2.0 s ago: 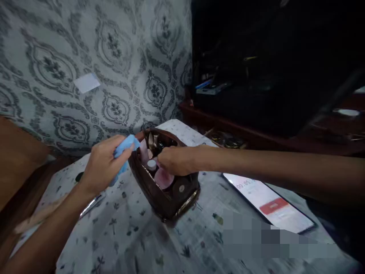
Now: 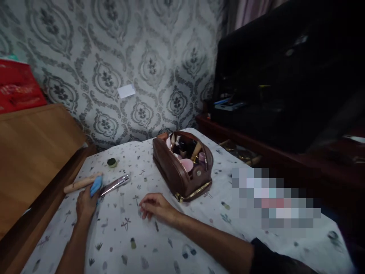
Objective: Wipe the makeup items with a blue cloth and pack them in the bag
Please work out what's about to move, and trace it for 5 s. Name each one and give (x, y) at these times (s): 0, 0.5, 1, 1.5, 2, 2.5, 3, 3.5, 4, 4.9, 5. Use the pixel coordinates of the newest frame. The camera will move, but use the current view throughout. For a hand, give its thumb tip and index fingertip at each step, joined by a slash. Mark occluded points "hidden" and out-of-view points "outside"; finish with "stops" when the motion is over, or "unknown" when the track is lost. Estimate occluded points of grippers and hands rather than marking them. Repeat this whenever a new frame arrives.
blue cloth: (96, 186) (141, 186) (147, 189) (145, 192) (143, 197) (142, 200) (142, 202) (141, 200) (142, 200) (139, 197) (139, 198)
small black round jar: (122, 191) (145, 191) (149, 198) (145, 198) (147, 197) (152, 192) (150, 196) (147, 195) stops
left hand: (96, 188)/(92, 184) (143, 188)/(141, 183) (150, 189)/(145, 197) (147, 189)/(144, 197) (146, 189)/(145, 197) (147, 193)/(149, 186) (148, 193)/(148, 190) (144, 192)/(148, 186) (145, 190)/(144, 200) (142, 188)/(142, 192) (141, 188)/(142, 192)
right hand: (138, 205)/(140, 206) (146, 192)/(145, 185) (145, 206)/(146, 194) (142, 210)/(144, 194) (144, 208)/(146, 196) (145, 201)/(149, 191) (147, 203)/(148, 193) (149, 191)/(148, 194) (146, 203)/(149, 192) (148, 192)/(147, 191) (147, 192)/(146, 191)

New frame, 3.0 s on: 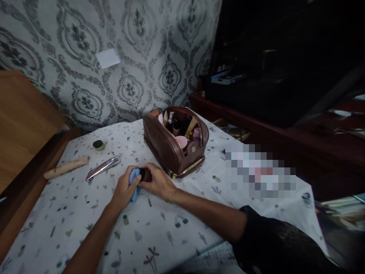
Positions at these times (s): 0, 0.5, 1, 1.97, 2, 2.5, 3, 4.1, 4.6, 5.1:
blue cloth: (134, 181) (133, 180) (133, 179) (131, 177) (130, 177) (136, 179) (130, 178) (151, 145) (147, 140) (145, 144)
small black round jar: (144, 175) (140, 175) (140, 176) (139, 175) (139, 176) (141, 175) (135, 178) (184, 107) (179, 121) (171, 131)
left hand: (140, 173)/(140, 170) (136, 171)/(140, 165) (137, 169)/(136, 179) (133, 168)/(134, 171) (132, 167)/(134, 171) (139, 172)/(136, 163) (131, 168)/(130, 166) (164, 123)/(174, 126) (170, 133)/(171, 138) (164, 132)/(165, 138)
right hand: (140, 182)/(141, 172) (141, 170)/(140, 173) (139, 181)/(142, 172) (139, 171)/(139, 170) (139, 171)/(138, 170) (144, 168)/(140, 166) (146, 173)/(138, 169) (184, 110)/(184, 96) (182, 124)/(176, 117) (176, 132)/(174, 129)

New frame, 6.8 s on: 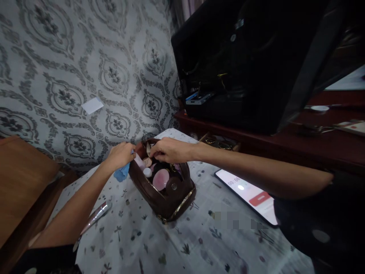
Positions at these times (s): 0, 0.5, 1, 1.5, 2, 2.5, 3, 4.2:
blue cloth: (121, 173) (121, 172) (119, 168) (121, 166) (122, 165) (76, 225) (87, 213) (120, 259)
small green jar with dark lid: (88, 190) (88, 190) (88, 190) (88, 190) (88, 190) (88, 190) (87, 192) (126, 228)
left hand: (133, 152)/(135, 151) (137, 152)/(133, 153) (134, 154)/(133, 155) (136, 152)/(135, 152) (127, 143)/(128, 143) (72, 202)/(76, 202) (87, 191)/(86, 184) (127, 238)/(127, 212)
right hand: (159, 157)/(151, 160) (160, 156)/(153, 161) (162, 160)/(156, 165) (164, 163)/(157, 167) (156, 177)/(150, 181) (133, 253)/(133, 261) (118, 234)/(125, 235) (124, 232)/(126, 223)

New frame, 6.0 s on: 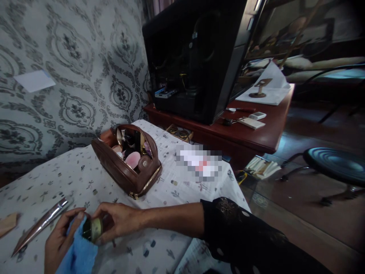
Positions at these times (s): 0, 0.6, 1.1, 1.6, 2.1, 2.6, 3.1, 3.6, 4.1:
blue cloth: (79, 251) (99, 218) (82, 215) (90, 212) (81, 216) (59, 201) (85, 198) (102, 201) (105, 201)
small green jar with dark lid: (93, 228) (95, 203) (91, 229) (99, 219) (95, 219) (84, 212) (115, 130) (110, 141) hidden
left hand: (82, 213)/(82, 211) (96, 219)/(89, 199) (79, 215)/(92, 221) (89, 217)/(98, 209) (82, 216)/(90, 214) (70, 209)/(73, 206) (86, 196)/(97, 198) (102, 203)/(107, 211) (104, 202)/(110, 213)
right hand: (94, 261)/(92, 224) (94, 215)/(101, 205) (88, 233)/(92, 220) (91, 219)/(100, 205) (88, 230)/(92, 206) (76, 251)/(81, 202) (117, 137)/(109, 125) (117, 144)/(107, 140) (118, 146)/(115, 146)

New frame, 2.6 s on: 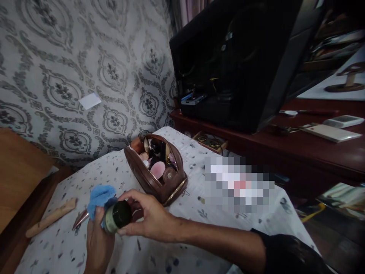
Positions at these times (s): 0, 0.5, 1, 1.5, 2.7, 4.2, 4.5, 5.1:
blue cloth: (102, 199) (119, 199) (131, 204) (133, 205) (128, 204) (77, 202) (107, 186) (106, 201)
small green jar with dark lid: (118, 216) (143, 143) (139, 151) hidden (147, 157) stops
beige cosmetic tube: (52, 218) (52, 218) (52, 218) (52, 218) (52, 218) (73, 203) (106, 188) (118, 189)
left hand: (108, 207)/(110, 204) (120, 199)/(127, 201) (131, 206)/(135, 214) (133, 206)/(137, 217) (128, 203)/(129, 194) (74, 207)/(82, 196) (105, 190)/(112, 179) (100, 209)/(105, 192)
right hand: (113, 249)/(117, 206) (145, 149)/(139, 138) (144, 154)/(136, 149) (145, 155)/(143, 154) (122, 213)/(128, 215) (130, 223)/(125, 225) stops

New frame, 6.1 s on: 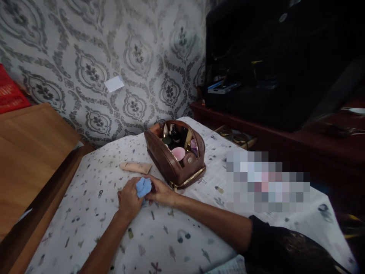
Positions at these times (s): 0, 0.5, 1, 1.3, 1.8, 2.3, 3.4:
blue cloth: (143, 187) (131, 191) (137, 197) (135, 201) (133, 202) (131, 201) (124, 193)
shiny metallic cosmetic tube: (130, 194) (113, 196) (118, 194) (137, 202) (129, 205) (121, 213) (104, 225)
left hand: (145, 188)/(146, 184) (133, 187)/(134, 191) (137, 184)/(137, 180) (134, 184)/(133, 174) (135, 185)/(139, 186) (131, 182)/(138, 183) (125, 177)/(127, 172)
right hand: (141, 200)/(138, 181) (139, 190)/(141, 183) (143, 182)/(143, 181) (142, 183)/(143, 201) (140, 186)/(142, 198) (141, 186)/(140, 203) (142, 184)/(139, 192)

